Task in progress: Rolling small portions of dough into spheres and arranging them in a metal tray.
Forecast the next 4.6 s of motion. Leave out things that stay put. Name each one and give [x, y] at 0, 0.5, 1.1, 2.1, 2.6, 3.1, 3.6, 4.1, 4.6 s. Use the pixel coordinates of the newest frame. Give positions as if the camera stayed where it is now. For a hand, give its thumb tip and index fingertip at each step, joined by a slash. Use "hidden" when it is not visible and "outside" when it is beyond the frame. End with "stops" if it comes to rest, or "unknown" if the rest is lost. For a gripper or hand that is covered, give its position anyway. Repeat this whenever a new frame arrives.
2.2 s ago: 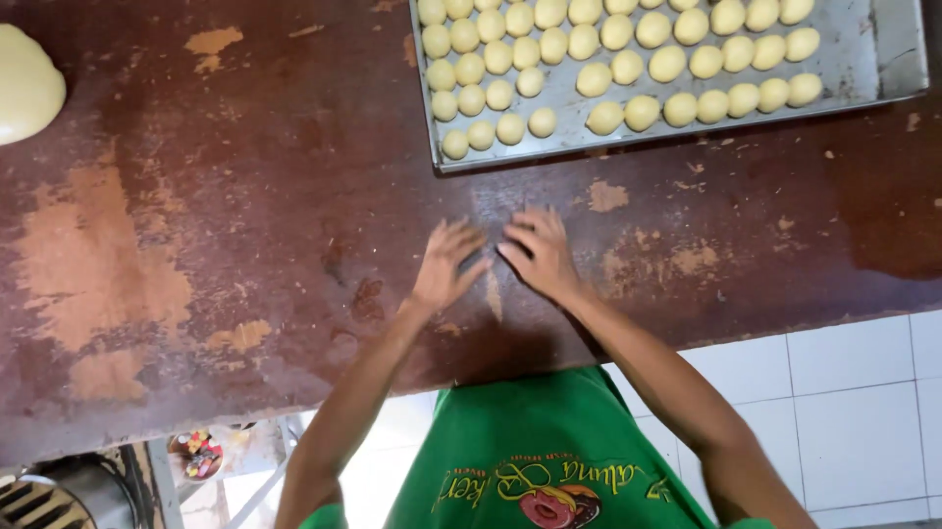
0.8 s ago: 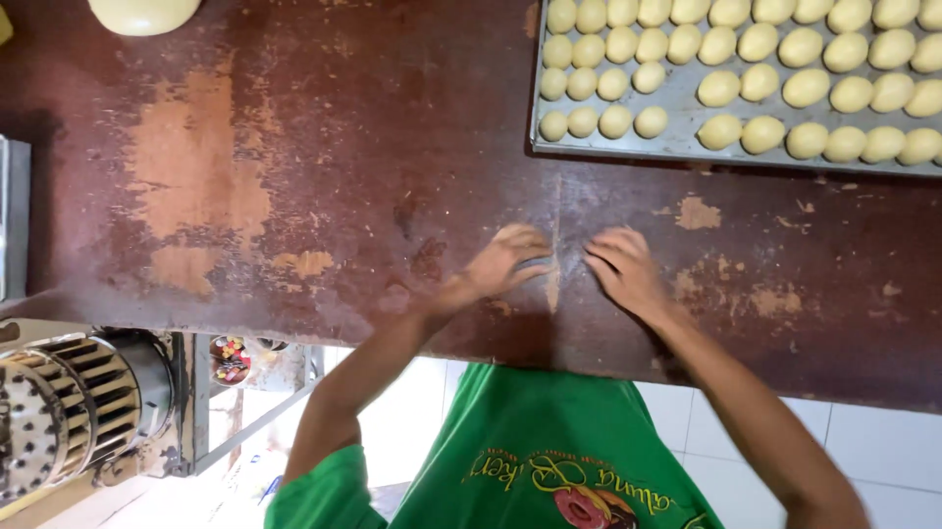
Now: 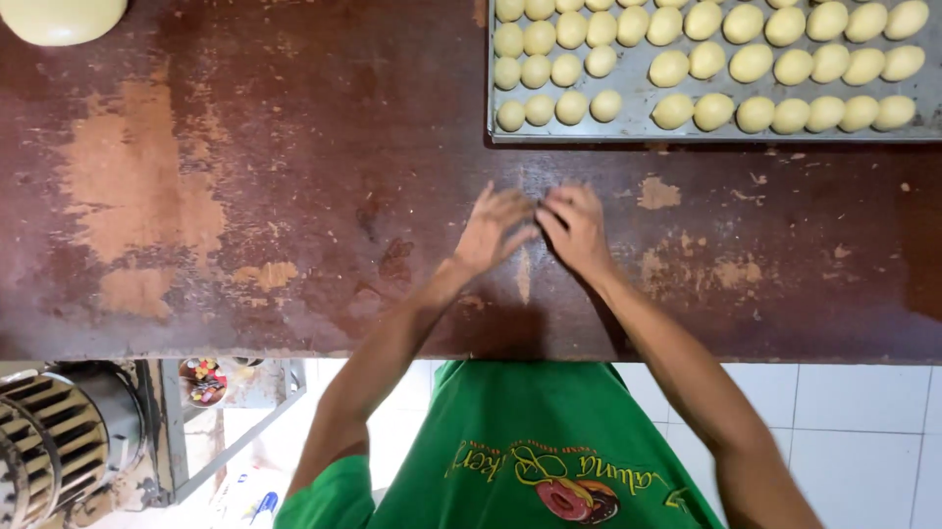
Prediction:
small dough ball: [568, 223] [576, 234] [624, 239] [621, 263] [603, 248] [600, 245] [600, 255] [595, 263] [595, 268]
small dough ball: [497, 225] [489, 235] [446, 236] [467, 266] [465, 254] [464, 253] [458, 255] [459, 270] [457, 264]
left hand: [525, 224]/[521, 201] [518, 239]/[514, 216] [482, 253]/[482, 239] [490, 275]/[495, 252] [498, 265]/[501, 241] [497, 263]/[502, 244] [491, 267]/[495, 247] stops
right hand: [553, 213]/[555, 206] [547, 223]/[558, 214] [590, 242]/[592, 233] [596, 261]/[599, 252] [578, 247]/[577, 237] [575, 241]/[576, 234] [569, 256]/[570, 246] [569, 251]/[572, 241] [565, 269]/[566, 261]

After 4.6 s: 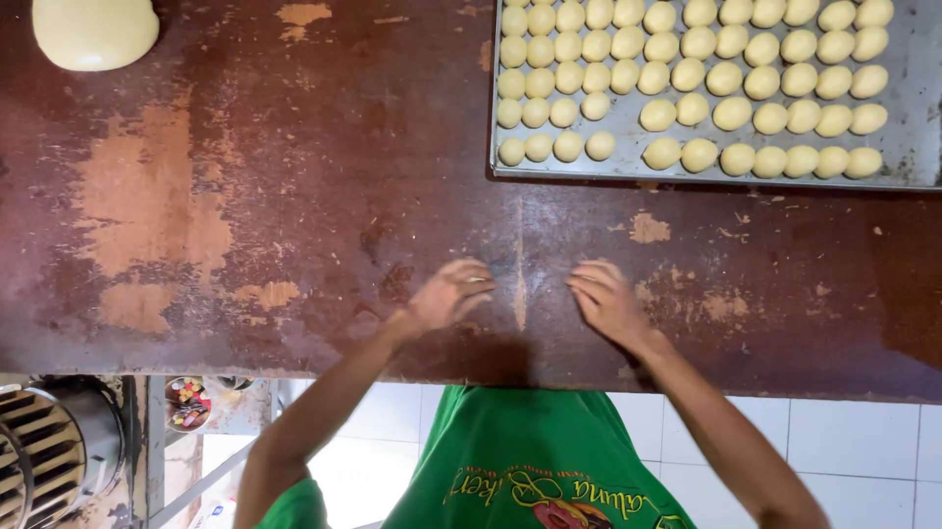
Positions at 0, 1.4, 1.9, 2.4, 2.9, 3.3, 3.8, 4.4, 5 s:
small dough ball: [598, 291] [593, 280] [601, 273] [615, 272] [603, 269] [678, 283] [682, 254] [618, 260] [633, 292]
small dough ball: [462, 287] [472, 285] [468, 268] [472, 269] [479, 270] [473, 286] [483, 259] [517, 261] [499, 293]
left hand: [494, 296]/[499, 275] [508, 291]/[507, 274] [501, 278]/[504, 261] [501, 279]/[505, 266] [502, 282]/[504, 262] [489, 288]/[491, 269] [511, 267]/[507, 253] [550, 286]/[550, 261] [531, 299]/[530, 282]
right hand: [568, 292]/[569, 283] [564, 274]/[568, 263] [567, 269]/[568, 259] [581, 271]/[582, 264] [585, 275]/[579, 262] [651, 283]/[661, 274] [643, 252]/[653, 242] [592, 262]/[603, 246] [604, 279]/[604, 268]

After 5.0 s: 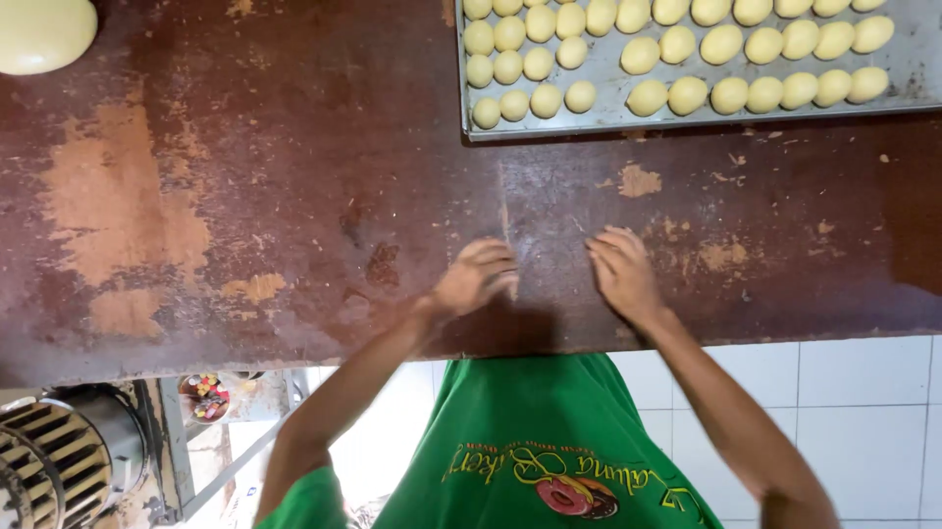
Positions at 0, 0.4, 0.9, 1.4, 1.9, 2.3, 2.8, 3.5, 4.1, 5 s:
small dough ball: [617, 262] [599, 246] [648, 112] [608, 96] hidden hidden hidden [609, 98] stops
small dough ball: [484, 272] [500, 253] [465, 225] [460, 224] [464, 225] [463, 226] [463, 227] [524, 142] [606, 63] hidden
left hand: [516, 276]/[515, 258] [536, 262]/[533, 236] [489, 240]/[468, 204] [475, 230]/[460, 203] [477, 228]/[463, 203] [476, 229]/[464, 204] [467, 251]/[462, 207] [479, 243]/[443, 198] [478, 238]/[454, 203] [478, 237]/[456, 207]
right hand: [589, 251]/[589, 239] [572, 230]/[580, 222] [637, 128]/[644, 99] [584, 118]/[586, 84] [574, 96]/[574, 68] [578, 92]/[571, 68] [565, 122]/[568, 88] [521, 148]/[519, 133] [619, 68]/[606, 45] [498, 46]/[476, 43]

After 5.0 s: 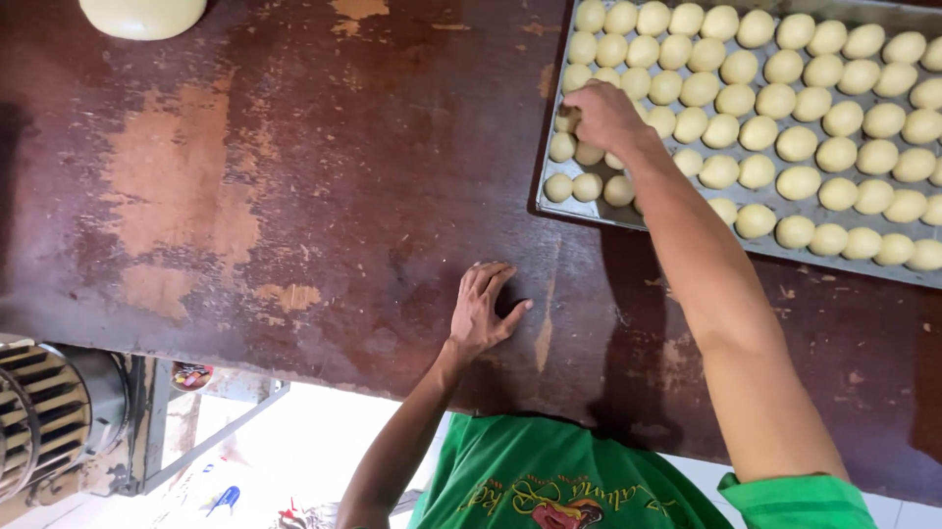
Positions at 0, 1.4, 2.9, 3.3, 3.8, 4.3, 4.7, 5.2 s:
small dough ball: [568, 116] [476, 330] [457, 313] [469, 309] [495, 320] [493, 313] [475, 323] [479, 300]
small dough ball: hidden [747, 352] [684, 331] [650, 350] [666, 367] [681, 355] [663, 354] [670, 361]
left hand: [528, 304]/[512, 269] [470, 282]/[469, 317] [474, 313]/[463, 297] [465, 299]/[471, 291] [514, 321]/[526, 275] [507, 315]/[512, 303] [503, 331]/[513, 311] [501, 313]/[499, 287]
right hand: [586, 117]/[564, 108] [780, 350]/[739, 336] [670, 337]/[718, 309] [657, 339]/[645, 331] [642, 370]/[651, 360] [658, 352]/[670, 338] [636, 366]/[642, 356] [648, 352]/[661, 342]

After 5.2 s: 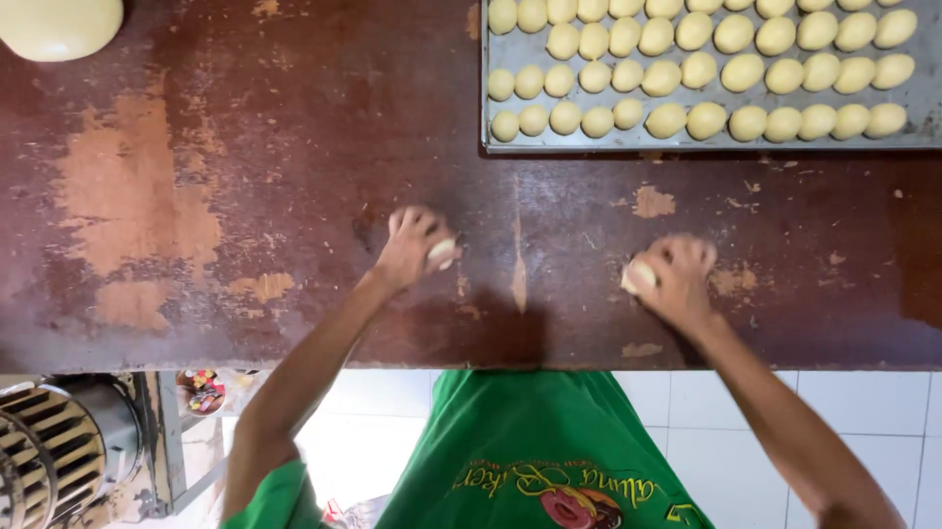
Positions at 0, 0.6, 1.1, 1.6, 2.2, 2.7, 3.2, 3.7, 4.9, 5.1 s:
small dough ball: [440, 251] [490, 237] [490, 269] [472, 273] [438, 256] [449, 232] [465, 221] [482, 228] [459, 239] [499, 253]
small dough ball: [642, 276] [627, 221] [607, 252] [604, 273] [655, 261] [660, 234] [638, 216] [615, 221] [649, 240] [609, 225]
left hand: [464, 260]/[460, 236] [518, 252]/[519, 231] [513, 266]/[513, 243] [496, 281]/[500, 263] [470, 259]/[469, 255] [468, 225]/[467, 217] [504, 230]/[500, 212] [528, 240]/[516, 220] [487, 240]/[481, 227] [540, 258]/[535, 233]
right hand: [619, 272]/[630, 259] [581, 228]/[601, 207] [577, 242]/[586, 226] [573, 264]/[586, 248] [625, 252]/[634, 249] [628, 230]/[637, 219] [603, 207]/[614, 194] [584, 211]/[593, 198] [633, 228]/[638, 224] [572, 212]/[588, 196]

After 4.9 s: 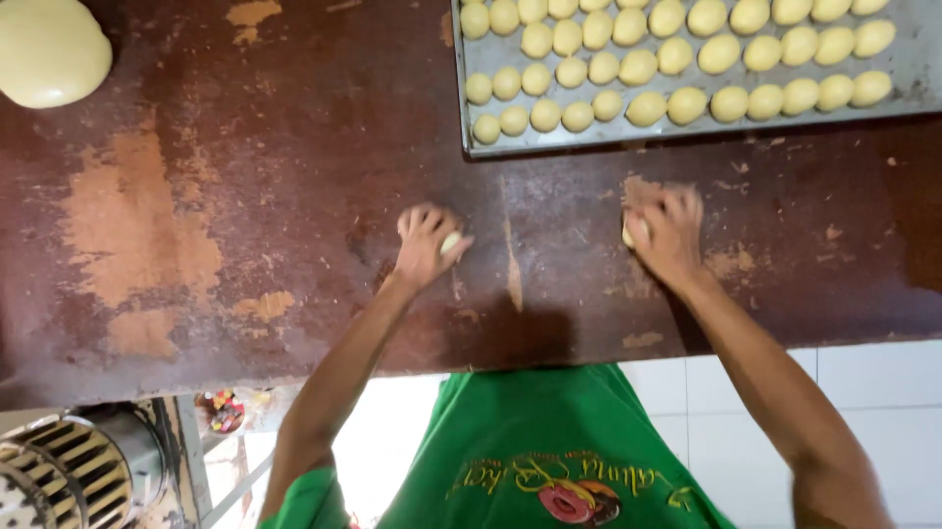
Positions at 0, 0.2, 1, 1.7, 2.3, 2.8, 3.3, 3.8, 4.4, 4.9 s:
small dough ball: [449, 242] [490, 254] [440, 223] [431, 268] [439, 231] [438, 222] [440, 222] [460, 239] [427, 254] [427, 131]
small dough ball: [639, 232] [597, 219] [626, 208] [636, 257] [629, 212] [627, 198] [625, 207] [593, 229] [557, 91] [498, 36]
left hand: [477, 242]/[471, 230] [530, 257]/[524, 232] [484, 221]/[479, 210] [466, 272]/[466, 259] [466, 234]/[462, 217] [482, 231]/[474, 219] [492, 220]/[485, 199] [492, 232]/[489, 222] [440, 274]/[434, 244] [438, 145]/[430, 113]
right hand: [622, 221]/[627, 216] [558, 209]/[573, 192] [580, 209]/[591, 192] [605, 253]/[610, 246] [604, 204]/[616, 194] [595, 194]/[602, 183] [593, 185]/[600, 176] [564, 220]/[570, 200] [546, 104]/[553, 71] [501, 56]/[504, 16]

